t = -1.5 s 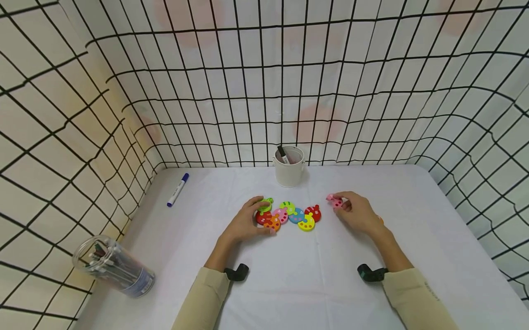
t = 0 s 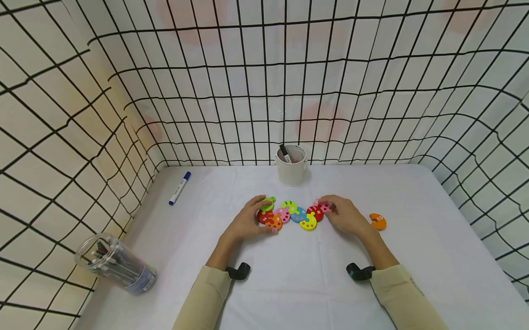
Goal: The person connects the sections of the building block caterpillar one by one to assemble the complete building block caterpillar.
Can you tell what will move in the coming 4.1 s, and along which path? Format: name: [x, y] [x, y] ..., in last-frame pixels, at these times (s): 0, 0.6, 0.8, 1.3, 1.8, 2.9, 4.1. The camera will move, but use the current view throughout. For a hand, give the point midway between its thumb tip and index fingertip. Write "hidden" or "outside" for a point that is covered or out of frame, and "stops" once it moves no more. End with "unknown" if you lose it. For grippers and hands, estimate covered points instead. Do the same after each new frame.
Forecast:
orange caterpillar end block: [378, 222] [378, 222] [378, 222] [378, 222] [377, 223] [340, 213] [332, 214]
right hand: [325, 207] [337, 208] [351, 210] [370, 217] [375, 223] [340, 212] [332, 213]

